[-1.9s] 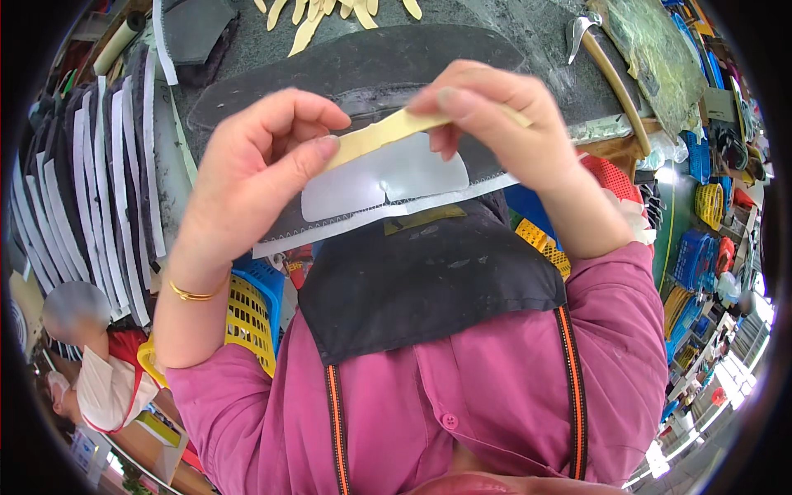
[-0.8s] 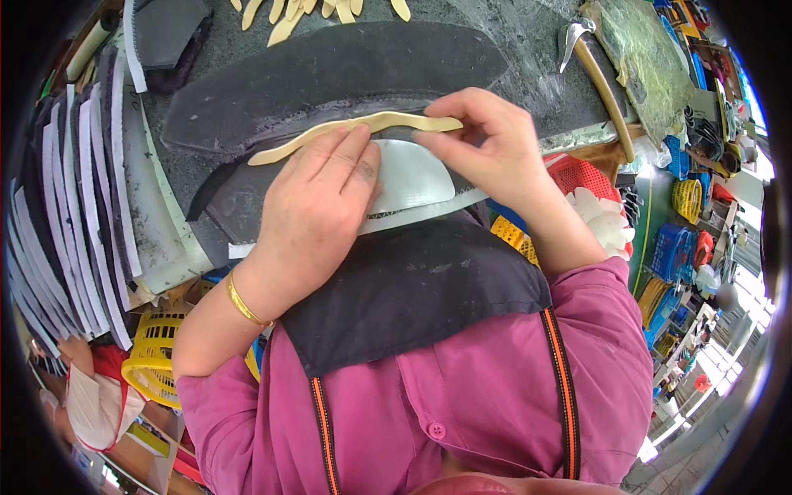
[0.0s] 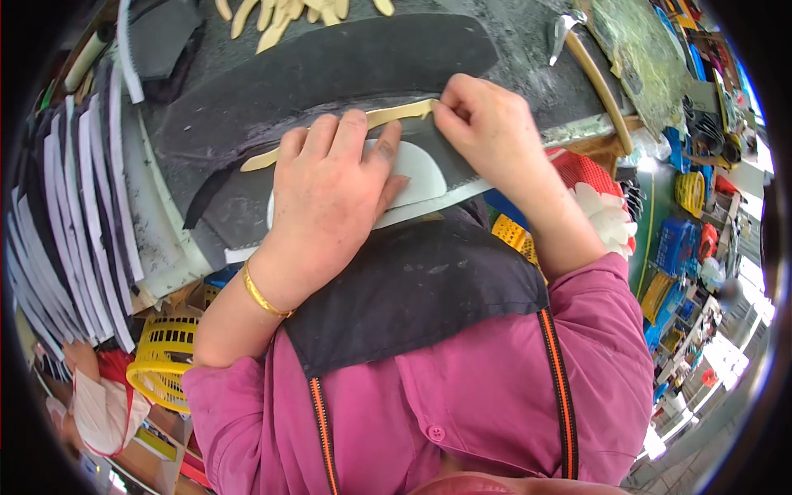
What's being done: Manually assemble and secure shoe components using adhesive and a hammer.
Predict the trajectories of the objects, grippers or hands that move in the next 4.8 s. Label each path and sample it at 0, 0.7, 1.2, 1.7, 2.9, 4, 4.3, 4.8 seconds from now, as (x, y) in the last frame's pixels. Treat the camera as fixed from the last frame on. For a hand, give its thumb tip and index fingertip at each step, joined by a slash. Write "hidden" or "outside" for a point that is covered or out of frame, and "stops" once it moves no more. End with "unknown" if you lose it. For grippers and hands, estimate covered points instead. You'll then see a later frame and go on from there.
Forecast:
beige foam strip: (344, 123) (338, 126) (323, 132) (289, 133) hidden hidden hidden hidden
black fur-lined shoe upper: (337, 106) (329, 119) (318, 116) (307, 105) (331, 178) (331, 179) (327, 182) (334, 180)
left hand: (385, 183)/(396, 130) (277, 152)/(273, 141) (254, 165)/(249, 161) (265, 134)/(251, 130) (391, 238)/(379, 178) (271, 228)/(269, 188) (259, 217)/(252, 178) (307, 230)/(266, 152)
right hand: (444, 107)/(454, 106) (351, 193)/(327, 163) (345, 185)/(310, 160) (338, 167)/(299, 126) (414, 181)/(397, 160) (326, 217)/(291, 178) (310, 221)/(288, 186) (401, 193)/(390, 165)

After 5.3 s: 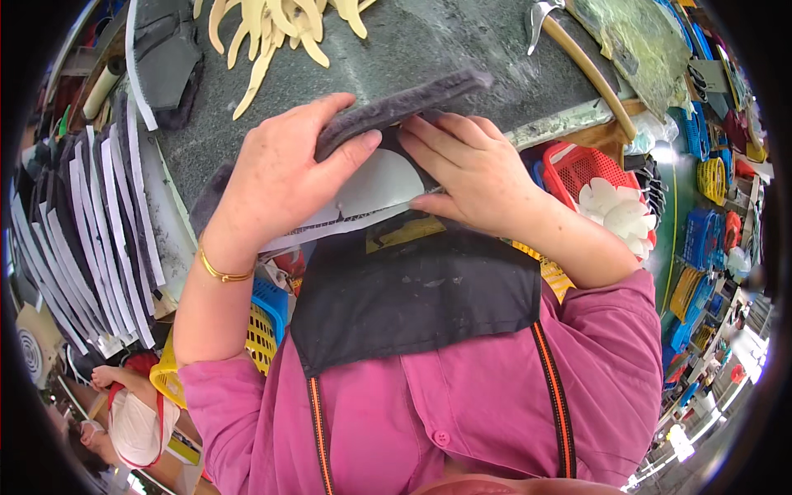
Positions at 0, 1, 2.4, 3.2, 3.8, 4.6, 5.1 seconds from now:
black fur-lined shoe upper: (365, 155) (366, 177) hidden hidden hidden hidden hidden
black fur-lined shoe upper: (165, 64) (165, 64) (134, 74) outside (376, 189) (363, 206) (354, 215)
hammer with wooden handle: (579, 59) (579, 59) (579, 59) (579, 59) (565, 85) (534, 138) (511, 145)
left hand: (356, 144)/(343, 111) (364, 226)/(355, 153) (93, 45)/(96, 36) unknown
right hand: (418, 201)/(412, 136) (433, 211)/(394, 144) (281, 127)/(257, 109) (271, 28)/outside (478, 77)/(466, 50) (506, 146)/(504, 128) (483, 161)/(476, 144)

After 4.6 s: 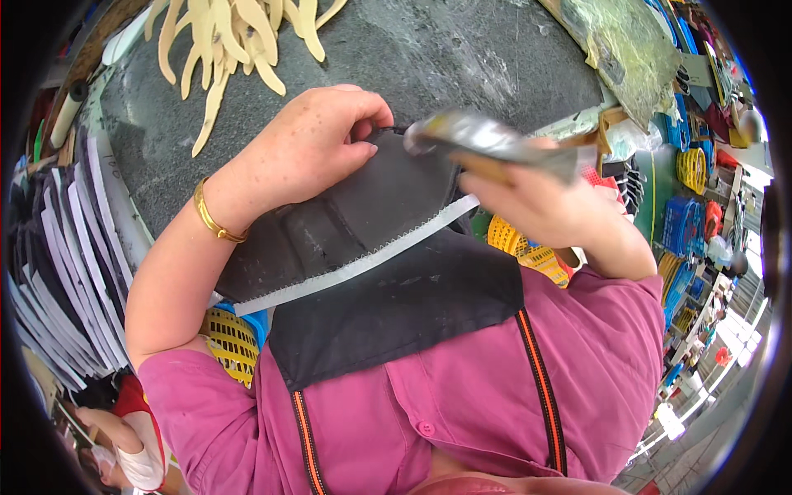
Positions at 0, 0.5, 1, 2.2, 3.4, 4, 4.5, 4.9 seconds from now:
black fur-lined shoe upper: (332, 229) (323, 237) (328, 234) (352, 233) (343, 234) (344, 235) (347, 236) (351, 240)
hammer with wooden handle: (507, 167) (483, 174) (467, 155) (434, 175) (419, 178) (397, 180) (398, 169) (348, 193)
left hand: (367, 148)/(380, 124) (376, 135)/(385, 124) (372, 154)/(373, 147) (346, 174)/(349, 163) (304, 195)/(311, 178) (294, 197)/(295, 183) (297, 215)/(292, 201) (287, 221)/(282, 207)
right hand: (477, 179)/(476, 156) (452, 194)/(446, 173) (443, 161)/(449, 132) (415, 193)/(425, 165) (381, 201)/(385, 175) (378, 200)/(380, 176) (349, 207)/(364, 176) (339, 212)/(340, 181)

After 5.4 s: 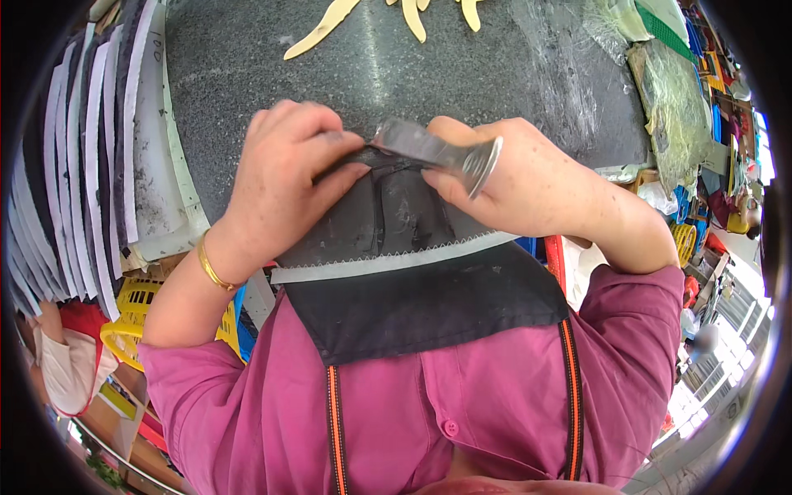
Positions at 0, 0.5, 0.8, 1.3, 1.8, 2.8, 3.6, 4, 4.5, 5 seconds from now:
black fur-lined shoe upper: (406, 208) (411, 214) (411, 223) (417, 213) (413, 220) (410, 212) (402, 207) (362, 133) (386, 112) (386, 112)
hammer with wooden handle: (455, 161) (440, 189) (422, 187) (443, 140) (403, 169) (391, 176) (486, 92) (601, 62) (620, 112) (620, 112)
left hand: (351, 165)/(351, 145) (339, 167)/(339, 145) (337, 186)/(340, 168) (323, 193)/(322, 176) (297, 192)/(293, 165) (286, 197)/(282, 172) (297, 208)/(279, 161) (248, 112)/(238, 88) (259, 102)/(257, 75) (380, 145)/(386, 121)
right hand: (441, 182)/(444, 151) (432, 198)/(436, 163) (415, 194)/(413, 169) (389, 177)/(399, 145) (382, 190)/(393, 161) (365, 201)/(360, 176) (479, 104)/(500, 87) (583, 59)/(595, 53) (578, 226)/(577, 224) (594, 216)/(591, 209)

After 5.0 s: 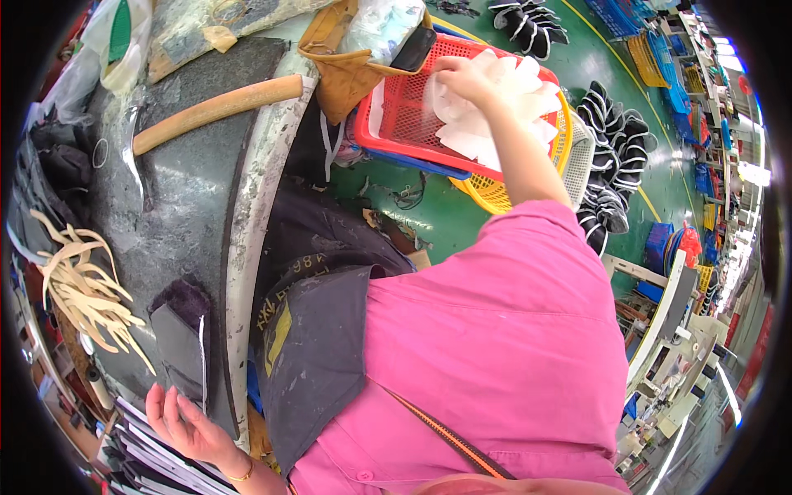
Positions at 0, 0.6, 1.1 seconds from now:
white notched heel stiffener: (443, 97) (215, 376) (186, 371)
left hand: (177, 398)/(170, 388) (215, 411)/(211, 397) (183, 392)/(186, 383)
right hand: (437, 75)/(429, 72) (234, 346)/(244, 337) (184, 345)/(197, 337)

